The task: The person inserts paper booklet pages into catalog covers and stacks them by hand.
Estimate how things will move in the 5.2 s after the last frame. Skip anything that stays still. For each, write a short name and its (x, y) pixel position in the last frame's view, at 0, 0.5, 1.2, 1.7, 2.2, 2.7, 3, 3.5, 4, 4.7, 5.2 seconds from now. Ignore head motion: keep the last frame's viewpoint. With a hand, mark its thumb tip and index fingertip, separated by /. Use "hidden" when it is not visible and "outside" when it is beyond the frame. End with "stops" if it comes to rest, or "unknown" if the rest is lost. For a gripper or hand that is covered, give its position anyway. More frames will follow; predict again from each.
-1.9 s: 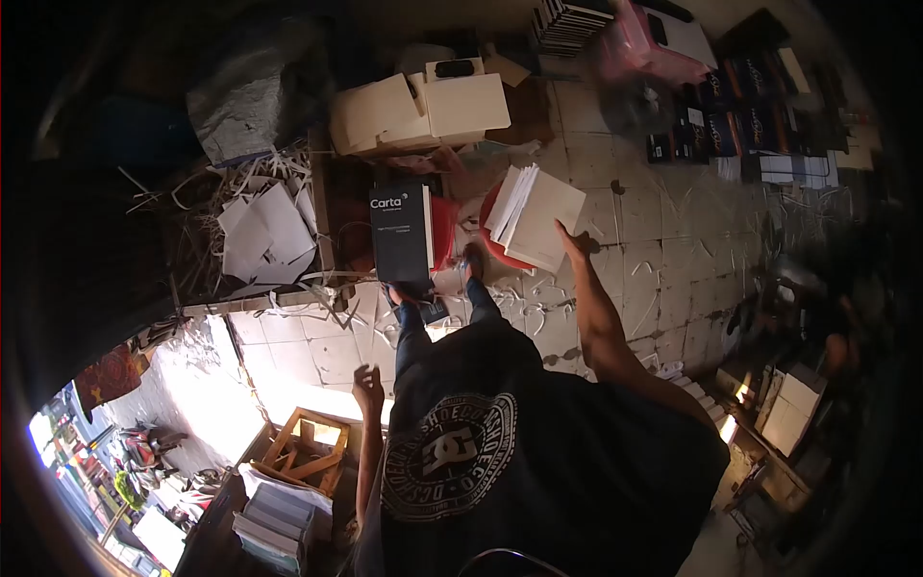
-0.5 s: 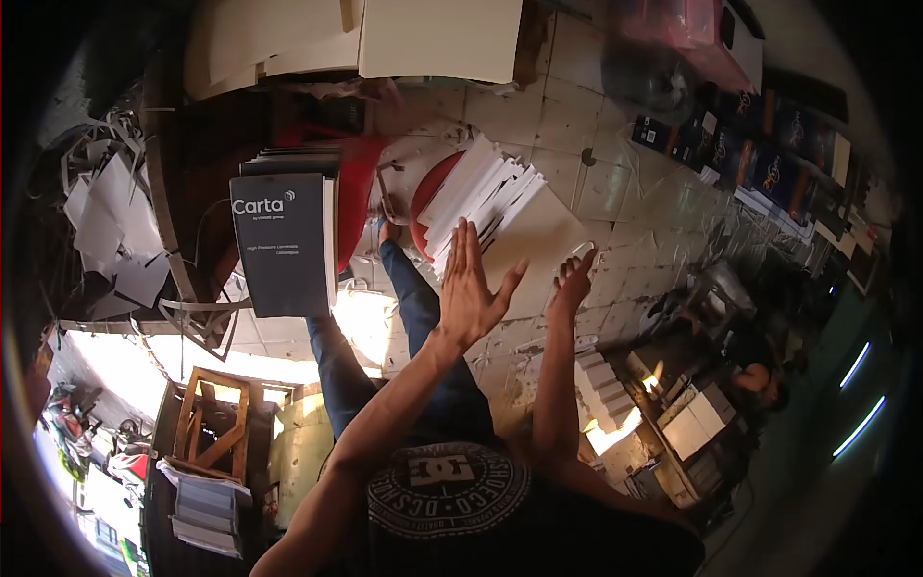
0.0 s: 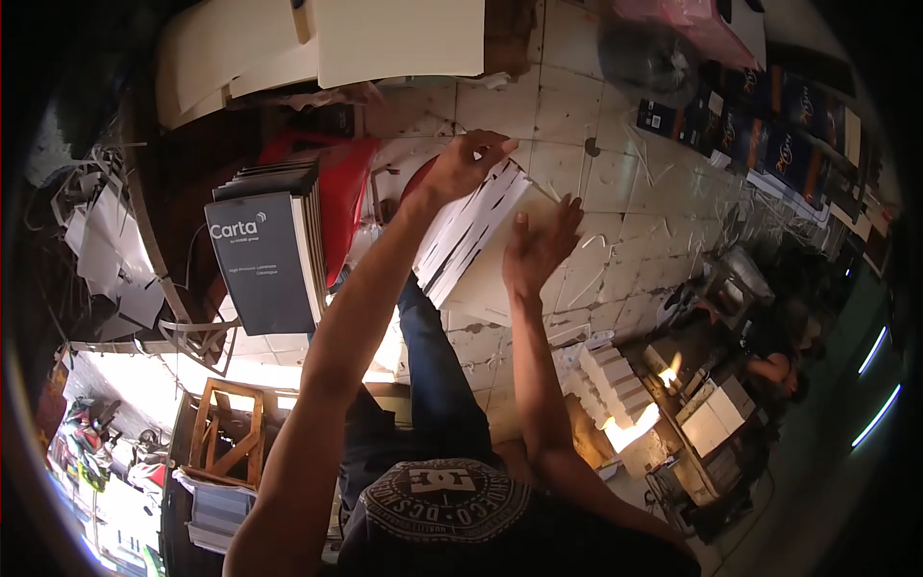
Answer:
left hand: (512, 146)/(506, 146) (517, 164)/(515, 158) (532, 187)/(536, 181) (524, 159)/(513, 155) (538, 190)/(514, 175) (512, 165)/(508, 165) (502, 186)/(500, 173) (515, 161)/(507, 163) (520, 169)/(514, 164) (503, 136)/(504, 139) (500, 154)/(502, 153)

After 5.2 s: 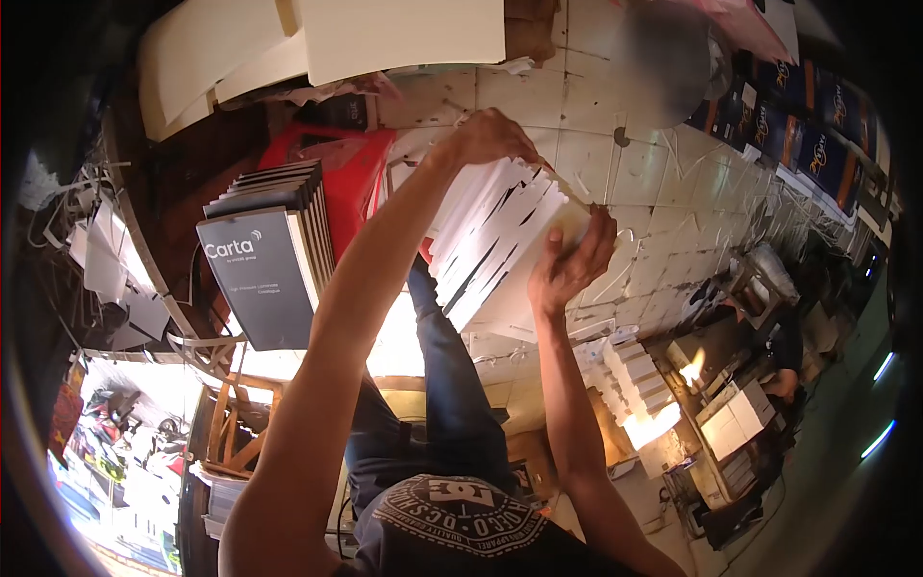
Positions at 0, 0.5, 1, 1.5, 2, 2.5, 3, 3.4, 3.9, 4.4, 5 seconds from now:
cream booklet block: (528, 274) (528, 274) (528, 274) (528, 274) (528, 274) (528, 274) (508, 266) (523, 257) (520, 272) stops
Carta catalog with cream pages: (260, 277) (260, 277) (260, 277) (260, 277) (260, 277) (260, 277) (260, 277) (260, 277) (245, 296) (250, 293) (225, 505)
left hand: (527, 154)/(530, 152) (514, 138)/(508, 139) (546, 165)/(540, 162) (461, 141)/(472, 148) (520, 177)/(511, 175) (468, 215)/(446, 182) (456, 201)/(444, 181) (375, 305)/(314, 252) (235, 314)/(201, 310) (244, 362)/(216, 348) (170, 511)/(183, 453)
right hand: (555, 227)/(599, 206) (556, 227)/(600, 208) (555, 228)/(599, 209) (555, 231)/(598, 210) (554, 230)/(596, 210) (654, 276)/(642, 248) (549, 241)/(536, 221) (543, 292)/(539, 284) (268, 319)/(276, 288) (266, 321)/(282, 284) outside/(231, 566)

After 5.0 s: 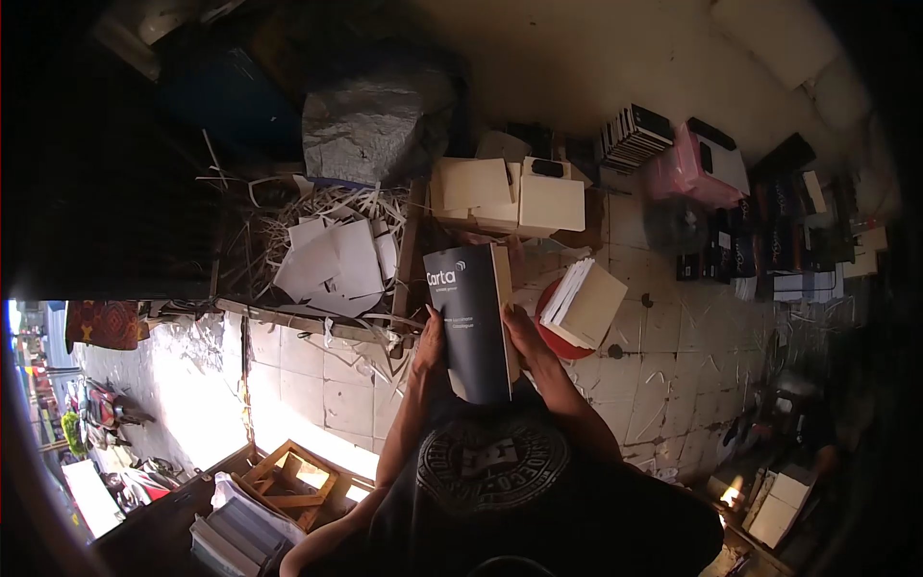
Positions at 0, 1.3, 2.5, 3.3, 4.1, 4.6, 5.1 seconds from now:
Carta catalog with cream pages: (472, 320) (500, 296) (504, 312) (639, 267) (630, 283) (612, 279) (616, 338)
black catalog cover: hidden hidden hidden (305, 302) (349, 220) stops
white paper sheet: hidden hidden (426, 312) (558, 209) (356, 286) stops
left hand: (425, 311)/(441, 307) (522, 335)/(458, 274) (374, 306)/(381, 320) (257, 326)/(266, 335) (312, 290)/(317, 300) (562, 359)/(555, 345) (394, 363)/(403, 378)
right hand: (504, 306)/(489, 311) (513, 318)/(516, 292) (537, 286)/(532, 279) (682, 270)/(667, 260) (678, 287)/(661, 272) (654, 287)/(630, 270) (629, 318)/(632, 321)

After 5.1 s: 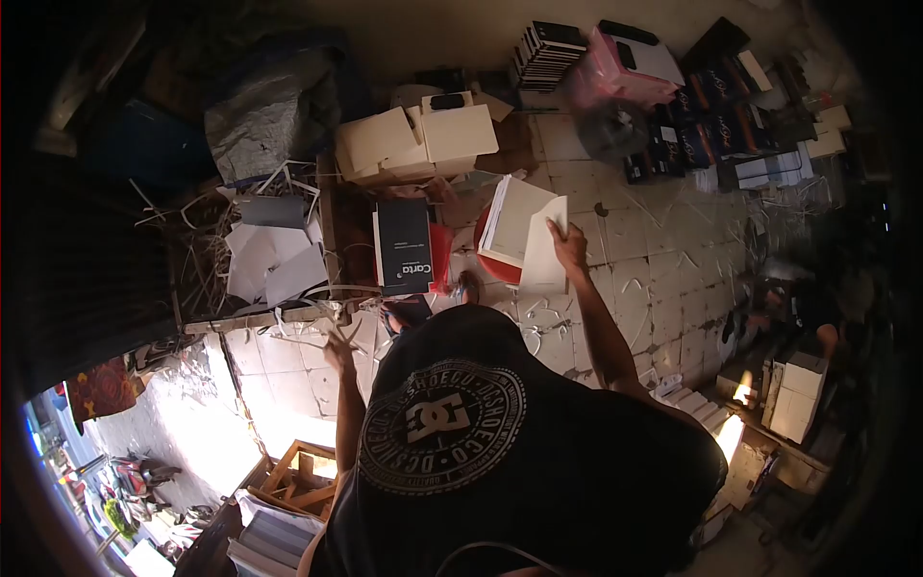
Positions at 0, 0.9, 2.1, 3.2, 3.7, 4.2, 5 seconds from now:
Carta catalog with cream pages: (545, 247) (522, 222) stops
Carta catalog with cream pages: (404, 245) (404, 245) (400, 267) (386, 297) (391, 252) (461, 236) (415, 291)
left hand: (331, 329)/(345, 341) (353, 411)/(360, 416) (357, 266)/(378, 258) (333, 257)/(333, 241) (372, 267)/(367, 258) (368, 245)/(372, 221) (368, 274)/(383, 236)
right hand: (549, 222)/(556, 225) (413, 263)/(439, 244) (437, 241)/(427, 254) (447, 311)/(435, 283) (424, 273)/(423, 255) (532, 247)/(514, 239) (473, 282)/(447, 270)

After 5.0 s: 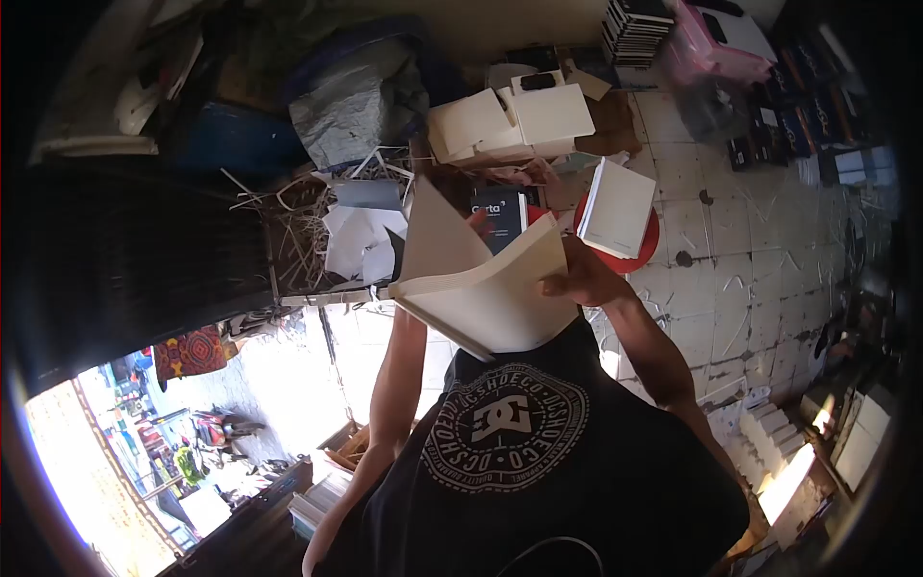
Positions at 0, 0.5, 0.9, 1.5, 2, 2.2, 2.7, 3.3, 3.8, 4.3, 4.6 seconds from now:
Carta catalog with cream pages: (487, 288) (489, 226) (452, 243) (599, 163) (593, 201) (586, 216) (646, 243) (623, 216) stops
Carta catalog with cream pages: (498, 216) (498, 216) (498, 216) (498, 216) (498, 216) (498, 216) (498, 216) (498, 216) (498, 216) (509, 232) (450, 258)
black catalog cover with white inside: hidden hidden hidden (334, 297) (370, 228) stops
left hand: (440, 268)/(458, 230) (382, 237)/(378, 220) (385, 242)/(388, 250) (296, 327)/(306, 323) (503, 271)/(489, 260) (523, 278)/(518, 273) (388, 353)/(389, 354) (460, 386)/(471, 397) (416, 359)/(426, 365) (401, 355)/(403, 358) (417, 283)/(415, 273)
right hand: (540, 287)/(517, 270) (515, 190)/(513, 186) (440, 219)/(450, 211) (638, 128)/(627, 131) (641, 174)/(632, 171) (627, 186)/(619, 186) (649, 214)/(660, 215) (629, 216)/(652, 206) (532, 229)/(563, 206) (517, 240)/(534, 238) (453, 273)/(472, 273)

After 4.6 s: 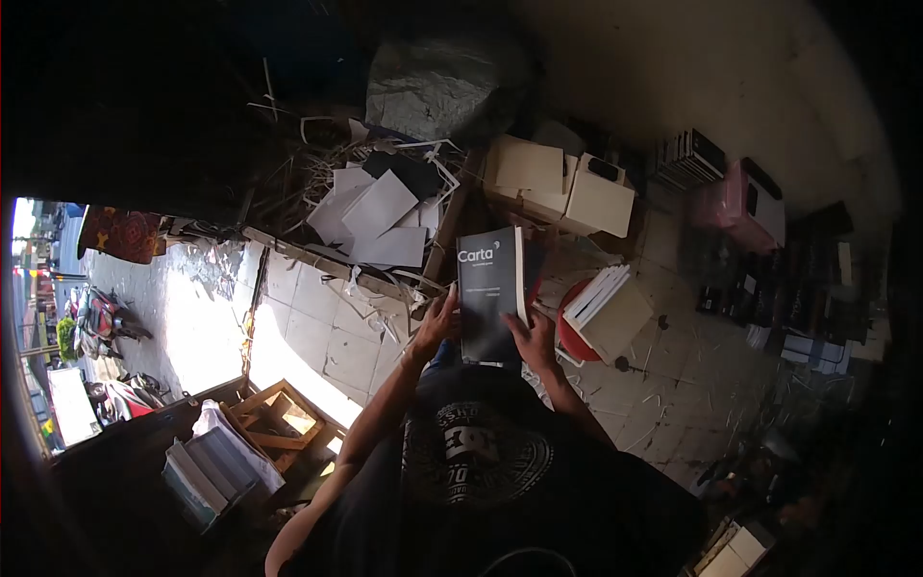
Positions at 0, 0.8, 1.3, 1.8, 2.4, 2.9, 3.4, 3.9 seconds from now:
Carta catalog with cream pages: (490, 294) (483, 338) (521, 325) (516, 329) (491, 372) (489, 380) (634, 295) (601, 317)
black catalog cover with white inside: hidden hidden hidden hidden hidden hidden (315, 220) (390, 228)
left hand: (455, 305)/(446, 290) (450, 336)/(444, 318) (464, 299)/(482, 274) (475, 334)/(459, 295) (460, 392)/(432, 355) (471, 367)/(451, 360) (261, 282)/(273, 282) (519, 291)/(512, 304)
right hand: (506, 317)/(518, 323) (531, 324)/(531, 301) (568, 316)/(566, 276) (531, 321)/(539, 299) (539, 333)/(551, 298) (529, 282)/(544, 249) (727, 249)/(710, 254) (693, 254)/(669, 265)

